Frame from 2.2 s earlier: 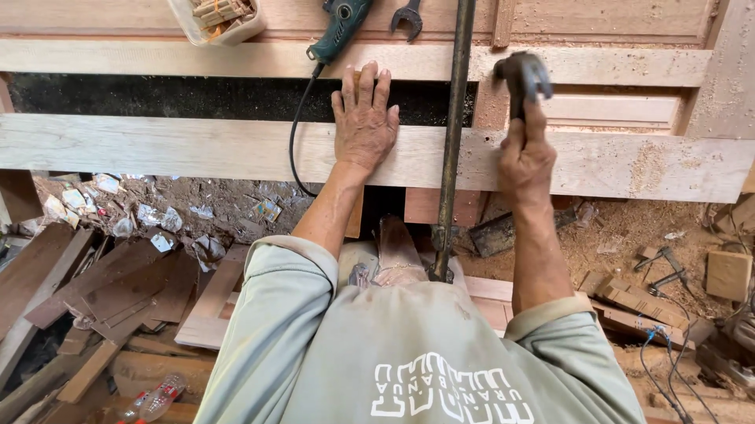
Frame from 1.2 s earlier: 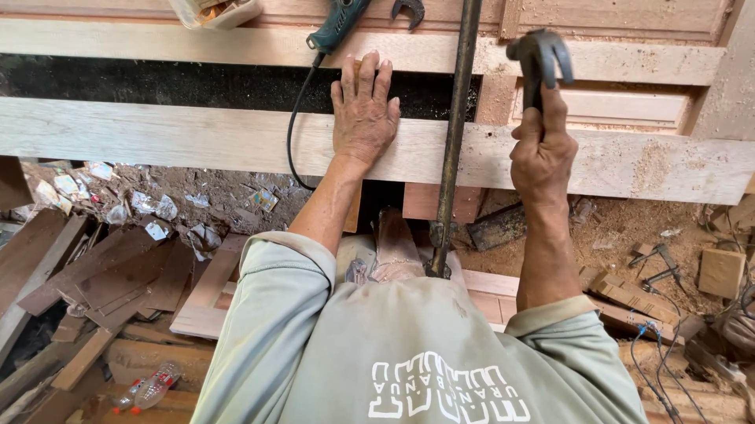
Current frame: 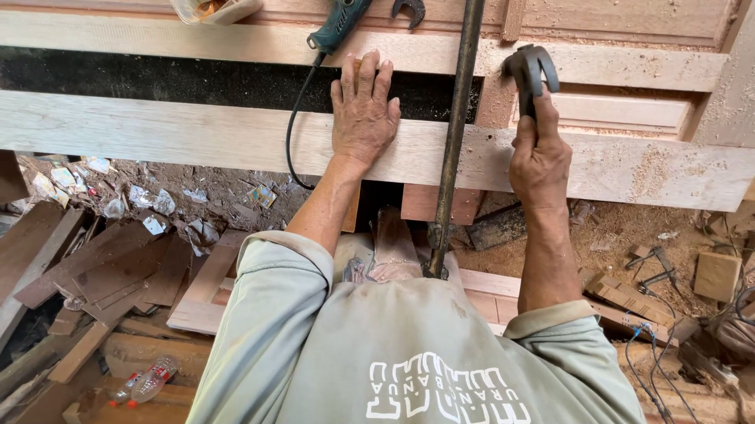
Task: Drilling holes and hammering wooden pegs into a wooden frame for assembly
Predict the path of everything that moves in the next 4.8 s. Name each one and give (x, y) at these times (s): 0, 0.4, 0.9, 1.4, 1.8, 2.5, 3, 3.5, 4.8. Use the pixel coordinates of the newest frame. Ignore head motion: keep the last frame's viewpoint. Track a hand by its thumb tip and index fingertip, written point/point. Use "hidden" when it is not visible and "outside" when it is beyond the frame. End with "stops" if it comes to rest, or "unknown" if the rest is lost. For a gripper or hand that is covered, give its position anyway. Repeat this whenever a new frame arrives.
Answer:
claw hammer: (530, 80) (580, 89) (584, 115) stops
left hand: (395, 103)/(387, 62) (396, 109)/(386, 71) (313, 101)/(291, 69) outside outside outside outside outside outside
right hand: (530, 120)/(539, 88) (568, 122)/(588, 102) (413, 171)/(432, 154) (272, 131)/(276, 114) outside outside outside outside outside

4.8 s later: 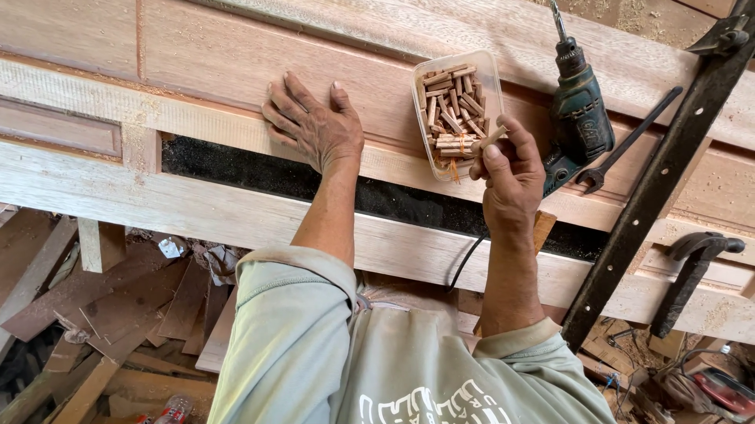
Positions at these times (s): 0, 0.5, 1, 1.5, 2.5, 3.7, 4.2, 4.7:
small wooden peg: (492, 137) (511, 147) (520, 193) hidden hidden hidden hidden hidden
small wooden peg: hidden hidden hidden hidden hidden hidden (479, 151) (472, 137)
right hand: (489, 149)/(501, 120) (517, 149)/(512, 140) (532, 200)/(532, 192) (529, 288)/(526, 277) (510, 200)/(510, 182) (456, 96)/(454, 94) (471, 151)/(480, 146) (471, 146)/(480, 133)

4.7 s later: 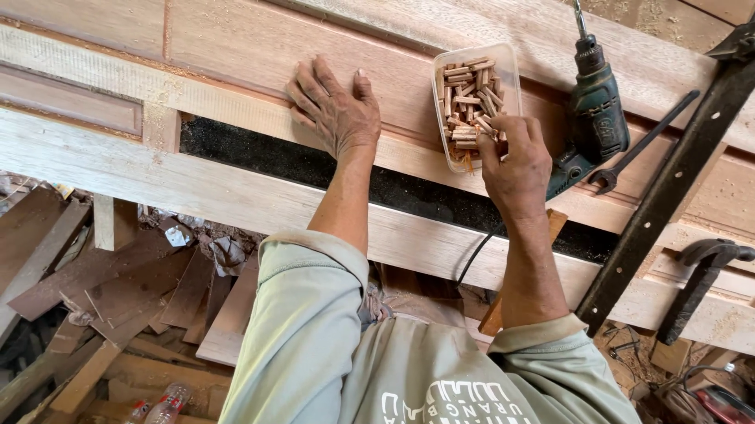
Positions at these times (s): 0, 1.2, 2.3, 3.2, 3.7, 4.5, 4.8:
small wooden peg: (485, 126) (483, 116) (495, 112) hidden hidden hidden hidden
right hand: (483, 135)/(493, 122) (482, 119)/(488, 116) (507, 105)/(511, 101) (445, 104)/(452, 102) (451, 111)/(451, 111) (487, 104)/(487, 104) (503, 99)/(511, 80)

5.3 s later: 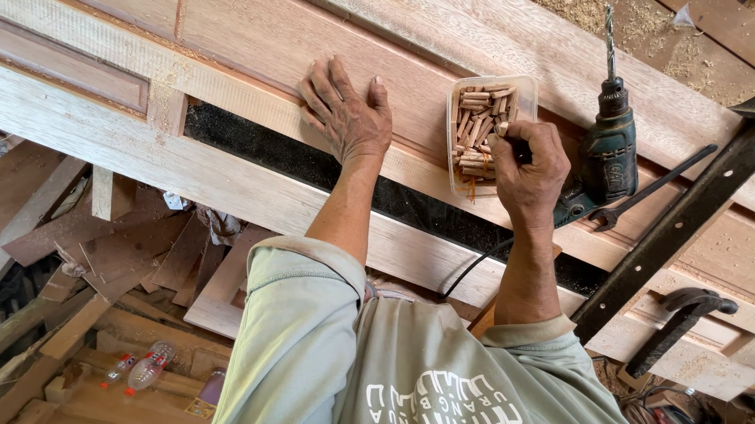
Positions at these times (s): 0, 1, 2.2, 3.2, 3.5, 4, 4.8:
claw hammer: (675, 324) (675, 324) (675, 324) (675, 324) (684, 321) (609, 404) (524, 366)
small wooden peg: (501, 130) (525, 138) (532, 330) (504, 334) (492, 315) stops
left hand: (376, 79)/(333, 59) (376, 80)/(333, 58) (384, 148)/(361, 125) (500, 340)/(499, 327) (488, 321)/(488, 309) (499, 326)/(496, 317) (493, 321)/(493, 316)
right hand: (496, 136)/(507, 134) (530, 139)/(535, 124) (542, 329)/(529, 329) (656, 354)/(671, 364) (662, 334)/(694, 334) (587, 409)/(593, 405) (516, 382)/(531, 364)

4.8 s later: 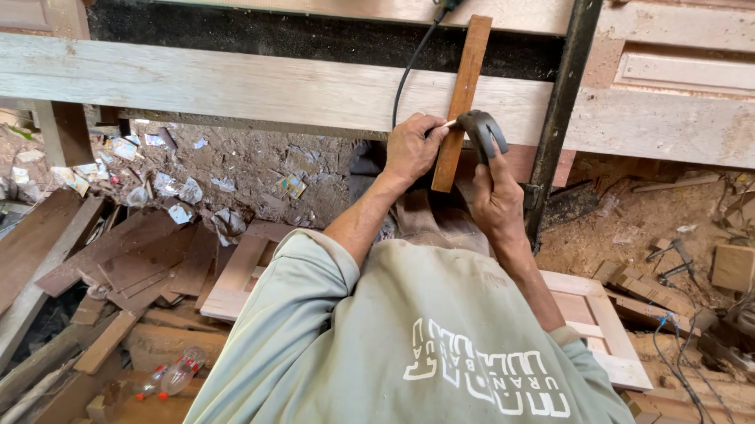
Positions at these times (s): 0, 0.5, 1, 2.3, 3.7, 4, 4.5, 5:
claw hammer: (485, 144) (497, 146) (493, 150) (504, 152) (638, 169) (646, 172) stops
small wooden peg: (448, 124) (451, 126) (448, 128) (450, 131) (627, 98) hidden hidden hidden
left hand: (447, 126)/(446, 123) (447, 130)/(447, 124) (445, 133)/(446, 126) (448, 136)/(446, 133) (610, 106)/(606, 94) (615, 92)/(617, 86) (612, 98)/(608, 90) (606, 100)/(607, 91)
right hand: (484, 168)/(493, 140) (491, 171)/(500, 146) (488, 181)/(499, 153) (500, 182)/(513, 152) (621, 191)/(637, 172) (626, 195)/(644, 172) stops

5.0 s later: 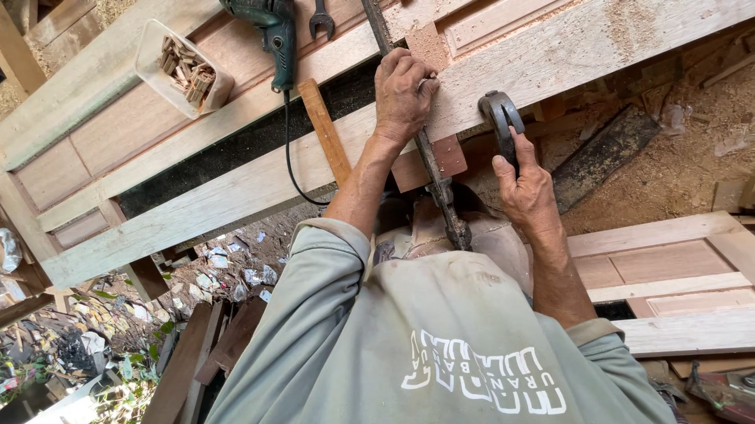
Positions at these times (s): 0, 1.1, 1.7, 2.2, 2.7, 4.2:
claw hammer: (504, 130) (453, 95) (461, 86) (452, 98) (509, 138) (449, 98)
small wooden peg: hidden (426, 84) (425, 84) (409, 94) (409, 94) hidden
left hand: (438, 82)/(434, 75) (437, 81)/(431, 77) (435, 83)/(429, 63) (309, 133)/(304, 118) (313, 132)/(305, 123) (311, 134)/(305, 125)
right hand: (499, 160)/(511, 128) (463, 133)/(462, 96) (471, 127)/(471, 87) (461, 131)/(457, 100) (485, 186)/(471, 155) (463, 131)/(461, 97)

